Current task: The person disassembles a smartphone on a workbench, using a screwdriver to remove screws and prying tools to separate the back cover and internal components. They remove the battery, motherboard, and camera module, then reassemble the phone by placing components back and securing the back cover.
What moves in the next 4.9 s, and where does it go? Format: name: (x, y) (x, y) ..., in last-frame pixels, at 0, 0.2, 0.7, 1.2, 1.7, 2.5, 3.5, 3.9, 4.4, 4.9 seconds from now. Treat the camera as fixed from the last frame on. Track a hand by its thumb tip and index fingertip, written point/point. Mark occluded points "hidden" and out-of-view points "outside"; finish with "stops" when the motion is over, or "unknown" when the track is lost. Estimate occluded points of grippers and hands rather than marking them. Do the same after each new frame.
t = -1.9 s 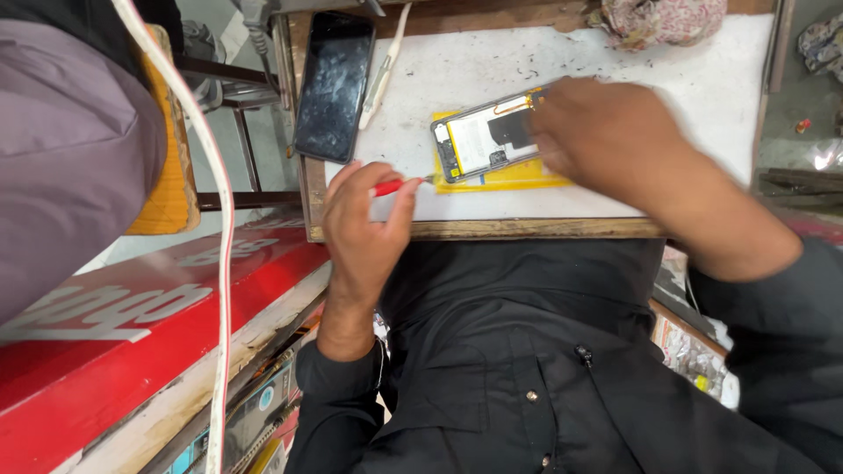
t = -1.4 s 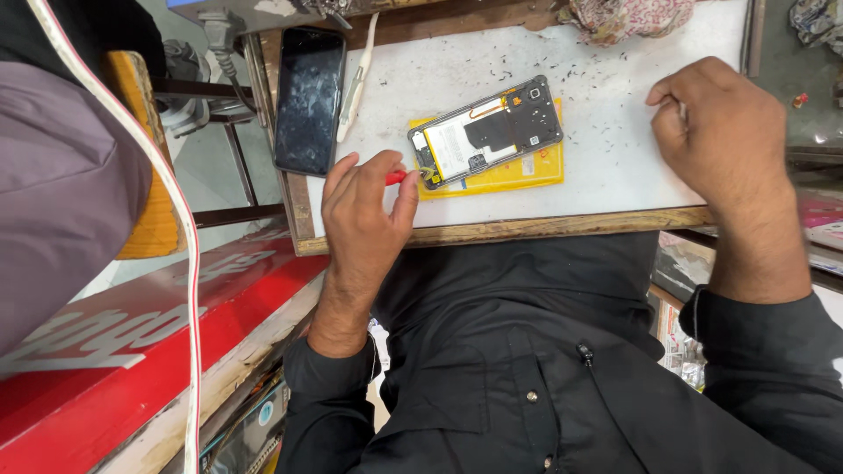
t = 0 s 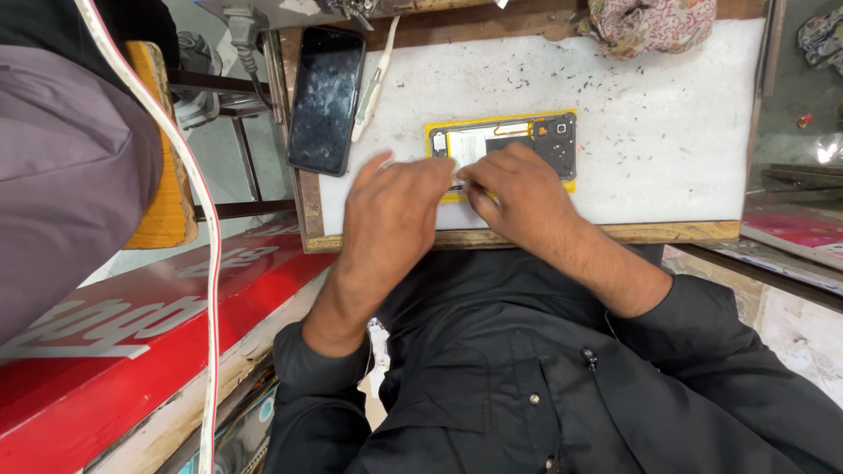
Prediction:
red-handled screwdriver: hidden hidden hidden (387, 182) (390, 204) hidden (443, 192) (429, 193) (412, 194) (394, 195)
opened smartphone with exposed battery: (503, 144) (501, 141) (498, 135) (502, 142) (523, 148) (510, 152) (506, 154) (504, 152) (497, 148) (498, 144)
left hand: (432, 182)/(450, 162) (437, 191)/(456, 166) (434, 185)/(451, 161) (406, 176)/(378, 163) (412, 197)/(385, 186) (442, 208)/(448, 187) (446, 199)/(444, 178) (452, 197)/(445, 185) (446, 190)/(434, 171) (413, 194)/(391, 174)
right hand: (472, 192)/(468, 178) (469, 188)/(467, 174) (461, 182)/(461, 167) (458, 190)/(455, 180) (464, 179)/(457, 163) (658, 143)/(641, 136) (509, 224)/(497, 203) (483, 213)/(472, 193) (471, 202)/(463, 188) (459, 202)/(451, 189)

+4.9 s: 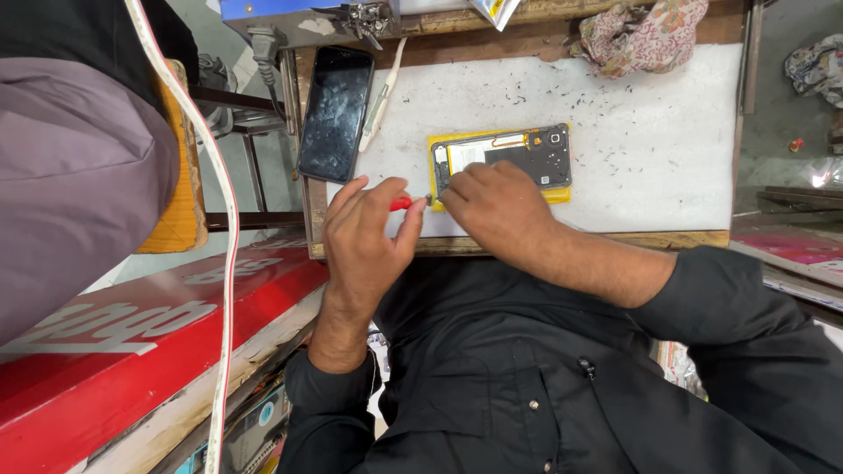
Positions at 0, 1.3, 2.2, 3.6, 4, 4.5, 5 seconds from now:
red-handled screwdriver: (403, 203) (373, 205) (531, 165) hidden hidden hidden hidden
opened smartphone with exposed battery: (502, 157) (506, 160) (537, 151) (505, 159) stops
left hand: (421, 202)/(400, 182) (392, 198)/(367, 188) (543, 171)/(532, 127) (588, 195)/(601, 187) (576, 198)/(622, 164) (577, 197)/(621, 173) (594, 198)/(635, 187)
right hand: (464, 212)/(457, 200) (460, 214)/(459, 199) (626, 185)/(628, 151) (570, 210)/(574, 187) (569, 205)/(581, 182) (572, 203)/(581, 188) (576, 206)/(586, 188)

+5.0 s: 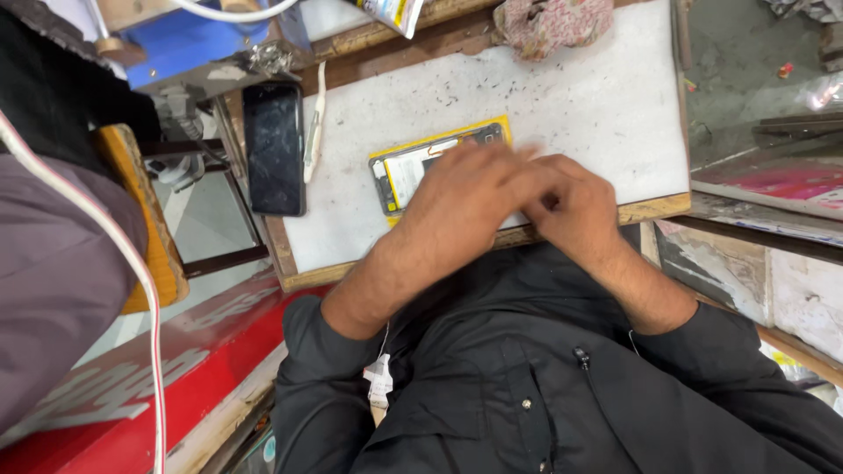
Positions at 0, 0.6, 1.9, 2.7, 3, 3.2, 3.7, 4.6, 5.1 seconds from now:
red-handled screwdriver: hidden (486, 175) hidden (486, 144) hidden hidden hidden hidden hidden
opened smartphone with exposed battery: (429, 161) (438, 158) (451, 169) (451, 165) (441, 154) (435, 158) (420, 156) (396, 176) (393, 171)
left hand: (513, 191)/(548, 174) (507, 172)/(488, 153) (504, 147)/(502, 118) (503, 145)/(488, 107) (516, 172)/(545, 134) (519, 155)/(518, 112) (511, 165)/(538, 128) (512, 150)/(507, 122) (513, 144)/(507, 117)
right hand: (522, 192)/(527, 172) (518, 189)/(519, 170) (562, 146)/(565, 138) (513, 198)/(511, 184) (509, 192)/(514, 186) (507, 196)/(509, 186) (511, 193)/(514, 185) (525, 176)/(524, 152) (514, 173)/(521, 153)

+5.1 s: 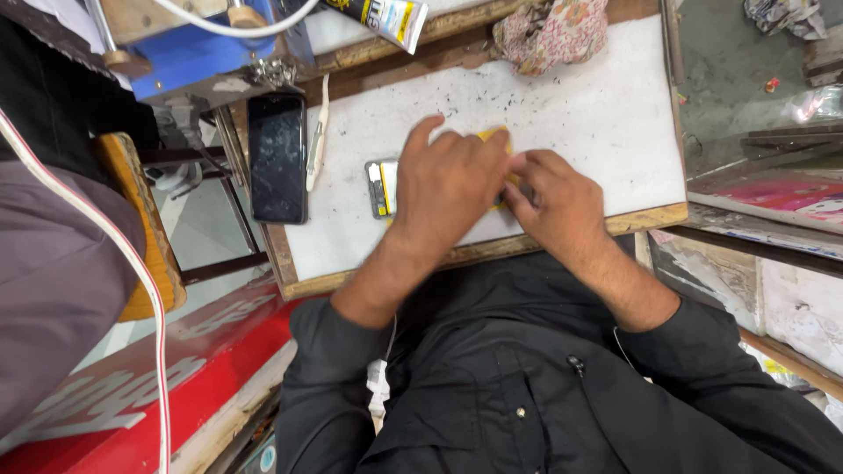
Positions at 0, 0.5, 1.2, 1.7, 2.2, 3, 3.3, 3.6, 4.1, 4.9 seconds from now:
red-handled screwdriver: hidden (461, 157) (378, 197) (386, 198) (460, 144) hidden hidden hidden hidden (409, 181)
opened smartphone with exposed battery: (390, 187) (437, 184) (432, 189) (434, 188) (432, 186) (407, 190) (394, 192) (392, 191) (390, 192) (426, 184)
left hand: (506, 163)/(501, 136) (483, 159)/(464, 126) (389, 191)/(356, 161) (403, 192)/(369, 160) (478, 148)/(454, 105) (497, 154)/(497, 113) (506, 140)/(495, 95) (492, 151)/(501, 109) (494, 156)/(503, 112) (429, 177)/(391, 151)
right hand: (507, 190)/(514, 171) (503, 186)/(506, 164) (493, 184)/(501, 169) (536, 163)/(542, 154) (504, 216)/(499, 196) (504, 214)/(502, 207) (507, 214)/(502, 205) (504, 214)/(500, 206) (509, 209)/(503, 189) (489, 162)/(490, 148)

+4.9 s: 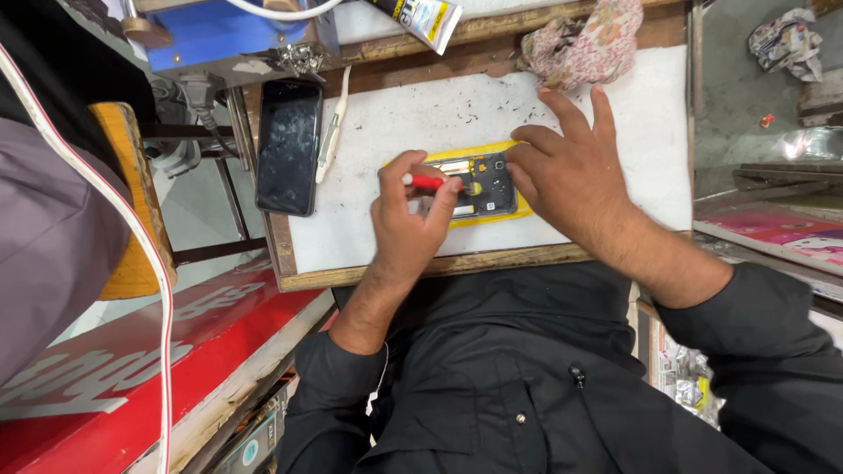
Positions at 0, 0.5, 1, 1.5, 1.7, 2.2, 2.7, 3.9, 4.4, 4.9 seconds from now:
red-handled screwdriver: (435, 183) (443, 185) (443, 186) (475, 192) hidden hidden hidden (343, 212) (358, 222) (355, 222)
opened smartphone with exposed battery: (454, 188) (436, 201) (435, 197) (435, 197) (428, 194) (423, 199) (416, 204) (435, 204) (427, 205) (426, 203)
left hand: (455, 181)/(421, 151) (466, 187)/(431, 155) (463, 188)/(430, 156) (496, 195)/(475, 163) (497, 204)/(500, 175) (516, 209)/(534, 172) (503, 211)/(525, 175) (356, 202)/(315, 178) (370, 217)/(336, 192) (369, 215)/(331, 188)
right hand: (514, 171)/(516, 157) (507, 175)/(507, 152) (573, 173)/(573, 165) (536, 222)/(527, 207) (514, 228)/(519, 205) (519, 226)/(525, 203) (522, 224)/(527, 204) (504, 209)/(501, 194) (508, 206)/(508, 192) (515, 205)/(510, 193)

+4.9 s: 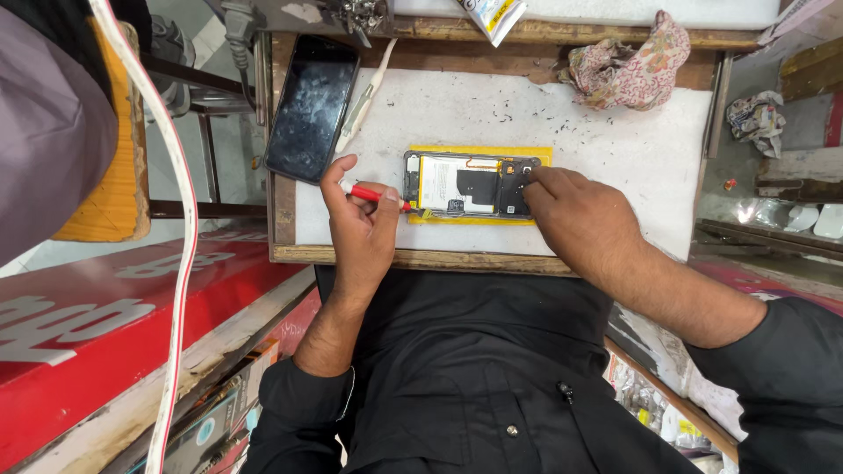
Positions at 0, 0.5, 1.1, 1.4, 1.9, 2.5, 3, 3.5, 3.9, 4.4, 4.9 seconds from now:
red-handled screwdriver: (375, 196) (380, 194) (381, 198) (380, 197) (384, 198) (390, 200) (461, 209) (473, 200) stops
left hand: (391, 192)/(357, 157) (396, 193)/(362, 158) (397, 195)/(362, 162) (399, 196)/(364, 162) (400, 196)/(365, 163) (406, 200)/(372, 163) (475, 214)/(450, 171) (491, 207)/(475, 159) stops

